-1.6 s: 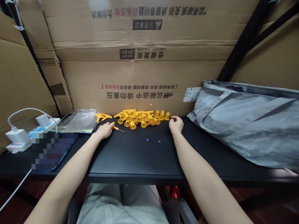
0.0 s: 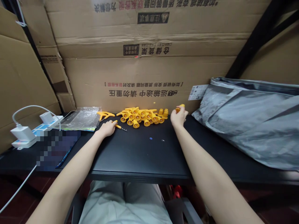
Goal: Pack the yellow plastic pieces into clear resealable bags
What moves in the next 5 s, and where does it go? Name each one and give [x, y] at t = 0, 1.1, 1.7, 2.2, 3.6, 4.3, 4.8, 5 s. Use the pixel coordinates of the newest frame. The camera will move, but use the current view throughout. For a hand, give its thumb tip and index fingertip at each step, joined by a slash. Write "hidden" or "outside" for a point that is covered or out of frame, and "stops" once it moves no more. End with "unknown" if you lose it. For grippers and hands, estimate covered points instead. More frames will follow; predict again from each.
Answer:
yellow T-handle corkscrew: [118, 126] [118, 127] [119, 120] [121, 121] stops
yellow plastic bell-shaped sleeve: [180, 108] [139, 119] [135, 122] [133, 122] [134, 121] stops
left hand: [115, 126]/[117, 123] [115, 126]/[116, 125] [115, 122]/[118, 120] [120, 122]/[122, 119] [122, 123]/[123, 120] stops
right hand: [174, 111]/[176, 107] [137, 122]/[138, 117] [137, 126]/[133, 121] [136, 126]/[132, 120] [136, 119]/[139, 122] [137, 121]/[135, 115] stops

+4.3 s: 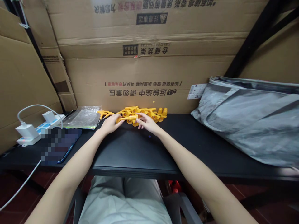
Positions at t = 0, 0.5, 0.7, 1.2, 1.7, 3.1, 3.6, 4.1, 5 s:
yellow T-handle corkscrew: [122, 118] [122, 119] [122, 119] [122, 119] [130, 107] hidden hidden hidden hidden
yellow plastic bell-shaped sleeve: [133, 117] [133, 117] [134, 117] [134, 118] [143, 109] hidden hidden hidden hidden
yellow T-handle corkscrew: [108, 113] [108, 113] [108, 113] [108, 113] [108, 113] [108, 113] [111, 115] [115, 119] [118, 121]
left hand: [123, 121]/[122, 118] [123, 120]/[121, 118] [123, 120]/[121, 118] [123, 120]/[122, 118] [122, 121]/[121, 113] [110, 121]/[109, 120] [112, 122]/[113, 123] [114, 123]/[111, 120] [118, 125]/[119, 121]
right hand: [136, 119]/[135, 114] [135, 119]/[134, 115] [135, 119]/[135, 116] [135, 118]/[135, 117] [143, 111]/[146, 109] [148, 115]/[149, 102] [149, 117]/[148, 106] stops

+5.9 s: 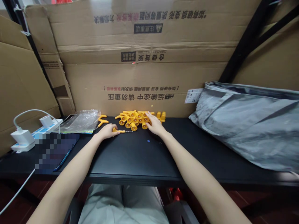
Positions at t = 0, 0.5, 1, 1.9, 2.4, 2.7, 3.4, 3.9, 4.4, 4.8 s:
yellow plastic bell-shaped sleeve: [163, 116] [163, 116] [163, 115] [166, 119] [168, 118] [170, 115] [137, 125] [134, 127] stops
left hand: [120, 132]/[117, 131] [120, 133]/[117, 132] [120, 132]/[117, 131] [120, 132]/[117, 131] [120, 133]/[117, 130] [119, 133]/[117, 129] [119, 132]/[117, 128] [120, 129]/[120, 126] stops
right hand: [146, 123]/[144, 113] [165, 119]/[163, 118] [162, 119]/[160, 119] [166, 122]/[161, 122] [166, 120]/[164, 121] [167, 117]/[167, 117] [139, 127]/[137, 123] [136, 128]/[133, 123] stops

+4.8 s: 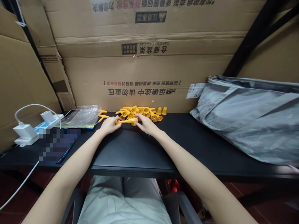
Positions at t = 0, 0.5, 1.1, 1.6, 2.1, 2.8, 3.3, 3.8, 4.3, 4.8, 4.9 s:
right hand: [135, 123]/[133, 117] [135, 120]/[135, 120] [136, 118]/[136, 117] [135, 115]/[139, 124] [134, 120]/[133, 115] [135, 121]/[134, 116] [135, 121]/[134, 116] [135, 121]/[134, 116] [134, 120]/[133, 116] [134, 118]/[135, 119] [134, 117]/[135, 119]

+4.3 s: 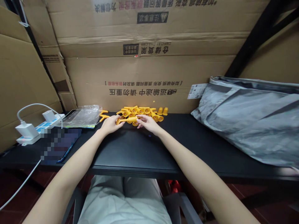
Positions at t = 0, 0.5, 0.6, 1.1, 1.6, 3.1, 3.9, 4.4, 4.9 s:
yellow T-handle corkscrew: [122, 120] [123, 120] [123, 120] [123, 121] [123, 121] [123, 121] [123, 121] [129, 114] [141, 96]
yellow plastic bell-shaped sleeve: [133, 119] [133, 120] [133, 120] [133, 120] [133, 120] [133, 121] [133, 120] [140, 113] [150, 102]
left hand: [124, 122]/[122, 120] [124, 123]/[122, 120] [125, 123]/[122, 120] [125, 123]/[123, 120] [125, 124]/[122, 121] [125, 124]/[122, 120] [125, 123]/[123, 119] [119, 122]/[118, 122] [119, 124]/[119, 125]
right hand: [135, 120]/[134, 117] [135, 118]/[136, 119] [135, 118]/[136, 119] [136, 117]/[137, 121] [135, 117]/[137, 121] [135, 122]/[135, 119] [135, 121]/[136, 119] [141, 113]/[143, 110] [146, 106]/[150, 99]

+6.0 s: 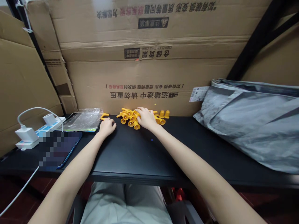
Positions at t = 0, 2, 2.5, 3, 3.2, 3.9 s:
yellow T-handle corkscrew: [103, 119] [115, 126] [115, 126] [116, 127] [117, 127] [119, 125]
yellow plastic bell-shaped sleeve: [162, 114] [162, 114] [164, 110] [166, 105] [159, 108] [151, 121]

